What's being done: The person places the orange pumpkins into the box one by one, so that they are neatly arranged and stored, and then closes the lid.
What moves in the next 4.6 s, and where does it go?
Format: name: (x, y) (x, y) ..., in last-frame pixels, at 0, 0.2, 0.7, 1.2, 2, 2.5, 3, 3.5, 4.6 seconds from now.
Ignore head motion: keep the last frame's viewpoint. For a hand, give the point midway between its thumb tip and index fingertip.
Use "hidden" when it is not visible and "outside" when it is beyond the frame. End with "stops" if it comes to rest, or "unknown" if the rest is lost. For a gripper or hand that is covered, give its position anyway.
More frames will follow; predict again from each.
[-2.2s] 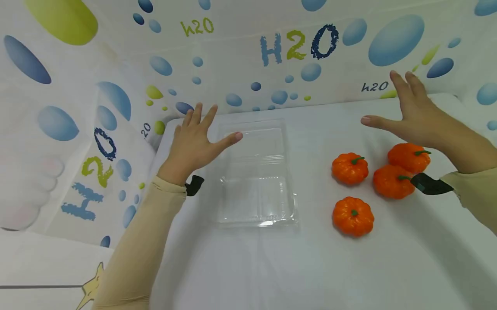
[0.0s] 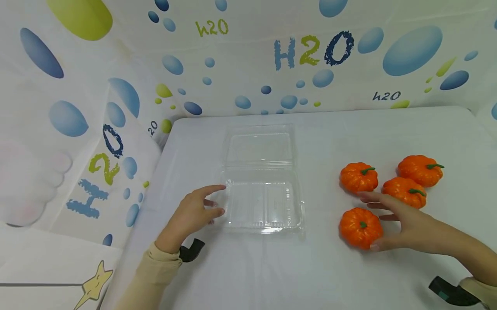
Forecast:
small orange pumpkin: (360, 228) (360, 228) (360, 228) (350, 216) (285, 195) (256, 178) (244, 188) (240, 190) (235, 189)
right hand: (358, 217) (357, 221) (348, 229) (340, 215) (283, 190) (257, 172) (245, 183) (240, 185) (259, 167)

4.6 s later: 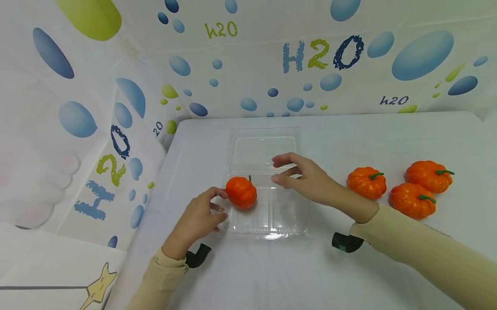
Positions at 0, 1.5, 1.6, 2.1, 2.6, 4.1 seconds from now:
small orange pumpkin: (367, 183) (367, 183) (367, 183) (366, 183) (360, 185) (294, 181)
right hand: (267, 170) (362, 166) (360, 169) (353, 184) (351, 186) (299, 176)

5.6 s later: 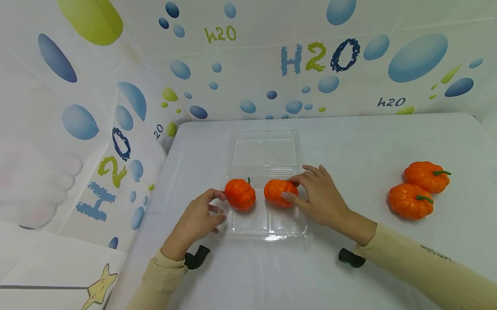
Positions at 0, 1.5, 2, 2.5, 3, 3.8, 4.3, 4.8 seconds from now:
small orange pumpkin: (410, 201) (410, 201) (410, 201) (410, 201) (411, 201) (378, 199) (341, 202) (305, 206)
right hand: (280, 189) (326, 181) (389, 184) (400, 197) (403, 204) (371, 201) (341, 202) (307, 202)

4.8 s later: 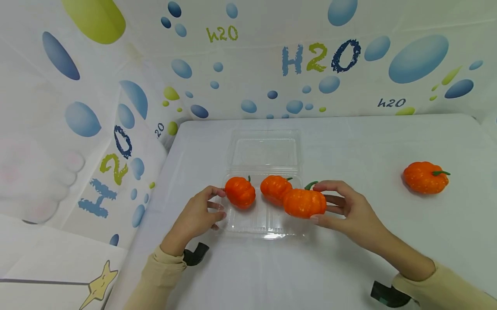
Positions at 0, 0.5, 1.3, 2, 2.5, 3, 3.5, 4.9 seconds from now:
small orange pumpkin: (304, 203) (276, 204) (258, 217) (255, 218) (254, 219) stops
right hand: (307, 201) (280, 202) (258, 218) (255, 219) (253, 218) (254, 217) (259, 213) (412, 161)

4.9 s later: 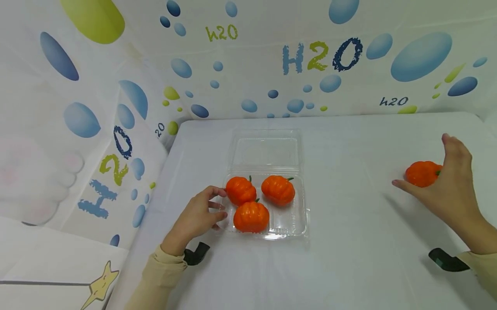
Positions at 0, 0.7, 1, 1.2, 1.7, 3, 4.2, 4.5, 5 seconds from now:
small orange pumpkin: (424, 174) (424, 174) (424, 174) (424, 174) (427, 177) (347, 196) (294, 209) (289, 217) (286, 220)
right hand: (414, 160) (430, 169) (430, 174) (428, 177) (428, 179) (352, 192) (300, 204) (292, 212) (287, 216)

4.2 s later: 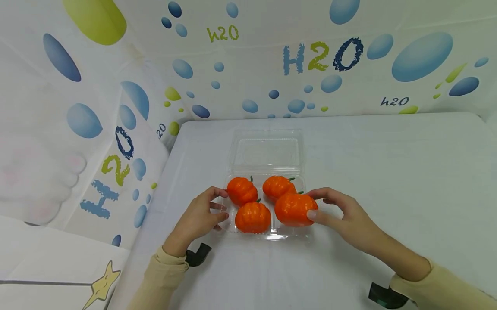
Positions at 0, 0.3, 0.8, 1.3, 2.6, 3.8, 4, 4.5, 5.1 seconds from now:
small orange pumpkin: (296, 209) (290, 217) (288, 220) stops
clear plastic box's hinged lid: (267, 151) (267, 151) (267, 151) (267, 151) (267, 151) (267, 151) (267, 151) (267, 148) (265, 138)
right hand: (301, 204) (293, 212) (288, 216) (287, 217) (286, 170) (315, 136) (311, 139) (308, 138) (310, 128)

